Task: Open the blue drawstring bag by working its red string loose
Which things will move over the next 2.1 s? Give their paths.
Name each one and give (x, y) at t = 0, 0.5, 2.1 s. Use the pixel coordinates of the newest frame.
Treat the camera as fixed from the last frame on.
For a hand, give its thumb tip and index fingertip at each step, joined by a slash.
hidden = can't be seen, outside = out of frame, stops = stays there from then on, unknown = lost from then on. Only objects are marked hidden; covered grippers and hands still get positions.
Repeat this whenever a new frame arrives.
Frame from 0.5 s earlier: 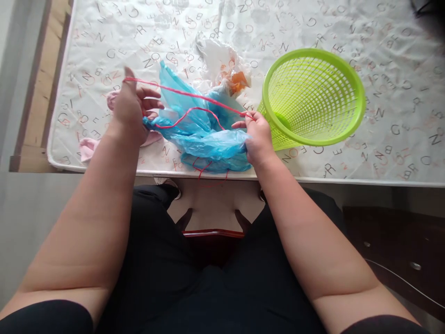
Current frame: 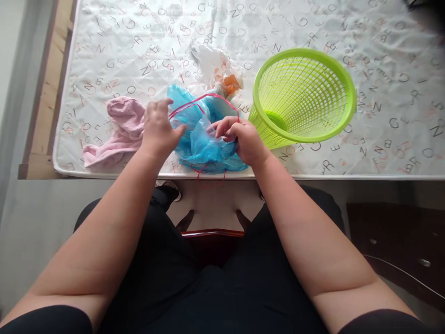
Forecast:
blue plastic bag with red drawstring: (202, 135) (193, 141) (204, 133)
left hand: (188, 127)/(180, 106) (164, 89)/(172, 113) (191, 136)/(187, 123)
right hand: (221, 129)/(220, 135) (197, 172)/(214, 176) (226, 109)/(225, 118)

